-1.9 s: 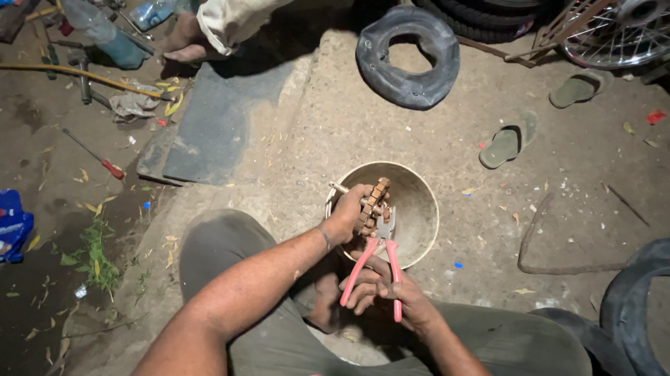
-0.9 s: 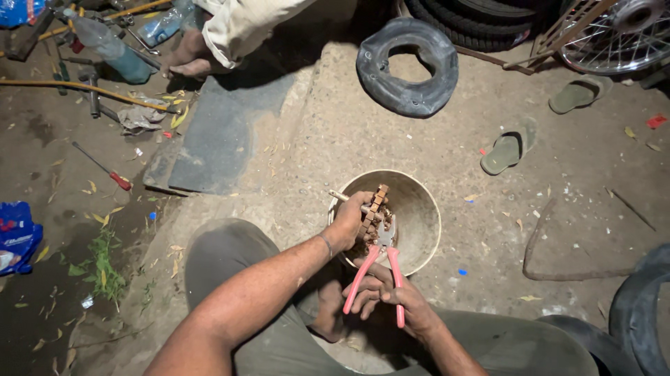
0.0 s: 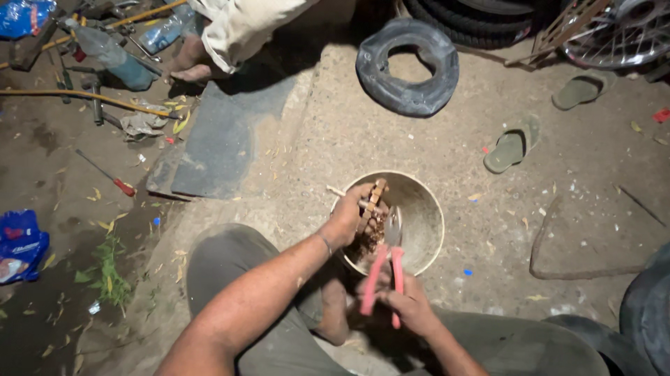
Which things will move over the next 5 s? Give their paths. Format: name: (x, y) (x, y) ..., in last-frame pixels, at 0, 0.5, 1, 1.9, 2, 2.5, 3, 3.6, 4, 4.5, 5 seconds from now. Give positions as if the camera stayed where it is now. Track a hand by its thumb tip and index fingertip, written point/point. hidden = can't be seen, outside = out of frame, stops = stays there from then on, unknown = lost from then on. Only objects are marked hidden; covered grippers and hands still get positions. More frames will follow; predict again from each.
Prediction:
pink-handled pliers: (389, 254) (411, 232) (392, 240) (401, 258) (399, 258) (400, 251) (407, 232) (403, 241) (412, 238) (403, 239) (398, 257)
left hand: (367, 188)/(383, 193) (362, 184)/(382, 184) (360, 184)/(379, 176) (373, 197)/(393, 192) (373, 196)/(391, 192) (371, 177)/(386, 176) (365, 176)/(373, 187) (368, 183)/(383, 190) (364, 188)/(373, 195) (365, 191)/(366, 192) (371, 193)/(374, 179)
right hand: (376, 294)/(366, 256) (402, 263)/(394, 278) (391, 278)/(384, 260) (404, 300)/(396, 303) (399, 299)/(396, 309) (389, 273)/(397, 276) (408, 264)/(417, 259) (404, 273)/(406, 254) (416, 273)/(419, 244) (410, 280)/(415, 255) (390, 284)/(394, 284)

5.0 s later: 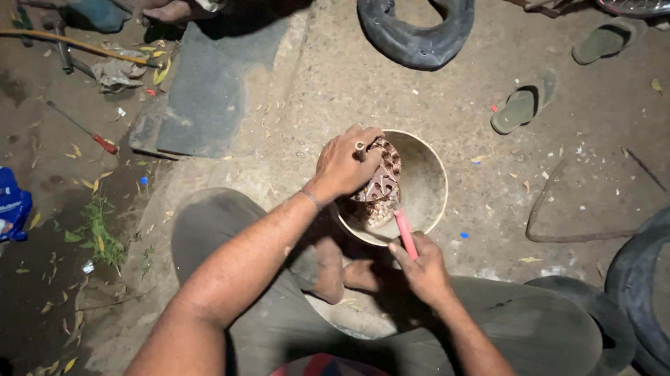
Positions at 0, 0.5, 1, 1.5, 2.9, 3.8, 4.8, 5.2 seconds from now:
pink-handled pliers: (401, 219) (398, 210) (399, 213) (394, 218) (394, 227) (405, 202) (392, 214) (412, 201)
round motor stator with shaft and copper windings: (375, 170) (384, 174) (378, 172) (373, 170) (360, 171) (361, 159) (370, 166) (365, 167)
left hand: (377, 152)/(380, 137) (383, 154)/(391, 133) (372, 151)/(379, 135) (375, 141)/(383, 140) (373, 149)/(383, 150) (362, 134)/(365, 138) (362, 142)/(373, 133) (366, 141)/(373, 152)
right hand: (392, 247)/(395, 246) (389, 236)/(382, 243) (397, 254)/(383, 234) (399, 272)/(385, 233) (391, 264)/(390, 265) (401, 232)/(411, 211) (375, 264)/(365, 256) (411, 234)/(410, 210)

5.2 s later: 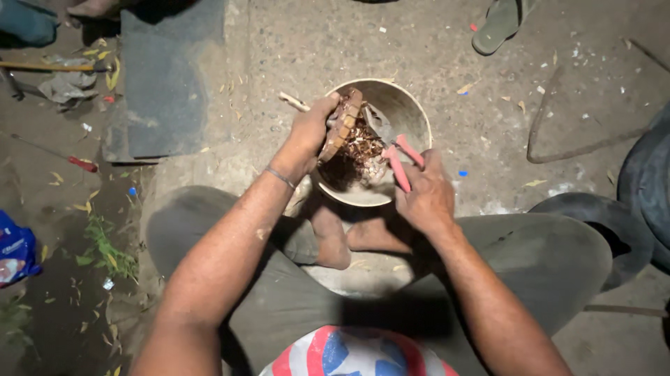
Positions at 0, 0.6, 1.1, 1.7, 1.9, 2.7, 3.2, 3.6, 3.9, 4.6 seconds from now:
pink-handled pliers: (396, 149) (378, 166) (381, 174) (401, 163) (403, 163) (377, 179) (373, 180) (381, 177) stops
round motor stator with shaft and copper windings: (340, 125) (335, 115) (342, 119) (334, 128) (336, 132) (351, 118) (344, 124) (331, 116) (335, 141) (341, 136)
left hand: (335, 96)/(346, 107) (318, 94)/(315, 76) (335, 103)/(332, 78) (333, 100)/(343, 104) (337, 104)/(338, 104) (341, 103)/(338, 75) (334, 102)/(330, 83) (318, 95)/(331, 77) (332, 107)/(352, 104) (330, 115)/(345, 116)
right hand: (401, 184)/(396, 160) (370, 212)/(361, 211) (380, 216)/(369, 217) (414, 202)/(414, 166) (417, 203)/(411, 167) (380, 205)/(377, 216) (378, 225)/(358, 226) (383, 225)/(364, 209) (381, 222)/(371, 202) (384, 218)/(378, 200)

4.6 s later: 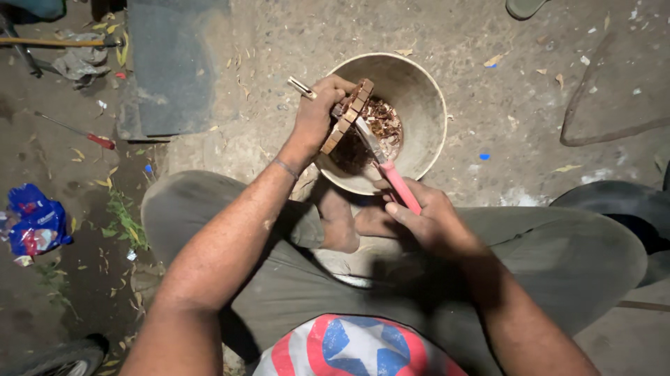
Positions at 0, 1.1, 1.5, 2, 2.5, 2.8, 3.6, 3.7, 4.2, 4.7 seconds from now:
pink-handled pliers: (385, 167) (399, 144) (371, 170) (371, 175) (376, 170) (386, 171) (387, 161) (391, 156) (377, 161) (369, 186)
round motor stator with shaft and copper windings: (348, 117) (346, 103) (348, 107) (353, 120) (342, 122) (342, 124) (345, 117) (344, 112) (340, 113) (352, 146)
left hand: (336, 94)/(352, 94) (329, 78)/(326, 63) (331, 95)/(320, 52) (337, 99)/(351, 84) (337, 101)/(368, 92) (339, 101)/(365, 98) (329, 88)/(349, 82) (323, 84)/(337, 75) (319, 87)/(332, 70) (368, 127)/(397, 134)
right hand: (389, 208)/(384, 188) (405, 175)/(420, 160) (368, 208)/(372, 205) (378, 230)/(354, 203) (388, 222)/(373, 199) (399, 217)/(387, 194) (383, 190)/(391, 168) (389, 182)/(399, 161) (365, 208)/(361, 191) (386, 247)/(363, 232)

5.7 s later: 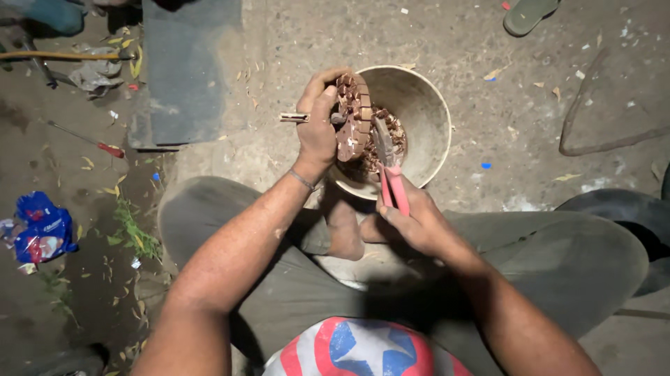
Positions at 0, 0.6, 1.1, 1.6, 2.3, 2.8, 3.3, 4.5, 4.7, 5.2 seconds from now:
pink-handled pliers: (390, 172) (388, 175) (412, 159) (383, 175) (387, 194) (382, 168) (420, 149) (392, 171) (380, 172) (378, 169)
round motor stator with shaft and copper windings: (351, 117) (359, 124) (357, 112) (348, 130) (364, 158) (360, 136) (358, 129) (351, 127) (353, 136) (356, 136)
left hand: (329, 90)/(344, 75) (340, 103)/(349, 79) (340, 87)/(344, 76) (347, 103)/(368, 100) (377, 134)/(399, 140) (348, 108)/(362, 109) (357, 105)/(373, 109) (345, 100)/(361, 99) (347, 111)/(365, 109) (342, 118)/(358, 113)
right hand: (385, 210)/(383, 195) (384, 226)/(372, 184) (411, 177)/(416, 157) (376, 222)/(370, 199) (410, 245)/(394, 262) (385, 215)/(371, 206) (429, 183)/(441, 151) (399, 198)/(393, 215) (392, 198)/(374, 211) (373, 196)/(363, 205)

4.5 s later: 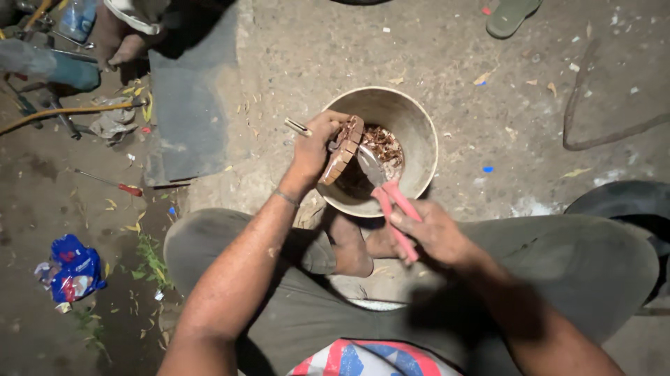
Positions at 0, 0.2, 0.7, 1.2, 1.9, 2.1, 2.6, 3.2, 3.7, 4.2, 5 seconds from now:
pink-handled pliers: (383, 189) (370, 191) (371, 188) (393, 175) (378, 184) (383, 185) (381, 190) (390, 173) (383, 181) (377, 194) (380, 195)
round motor stator with shaft and copper windings: (341, 149) (346, 157) (349, 157) (338, 152) (341, 152) (343, 151) (340, 145) (341, 148) (335, 142) (358, 148) (343, 148)
left hand: (333, 125)/(348, 122) (337, 135)/(355, 131) (333, 141)/(348, 135) (333, 135)/(352, 139) (336, 131)/(356, 123) (337, 131)/(355, 122) (331, 126)/(351, 106) (331, 126)/(323, 109) (318, 126)/(318, 99) (348, 143)/(348, 106) (331, 123)/(352, 108)
right hand: (392, 215)/(390, 232) (384, 216)/(368, 230) (368, 214)/(360, 224) (386, 199)/(382, 212) (383, 224)/(372, 211) (390, 220)/(379, 205) (376, 231)/(375, 229) (399, 200)/(413, 185) (379, 223)/(385, 221) (369, 224)/(377, 225) (384, 245)/(363, 223)

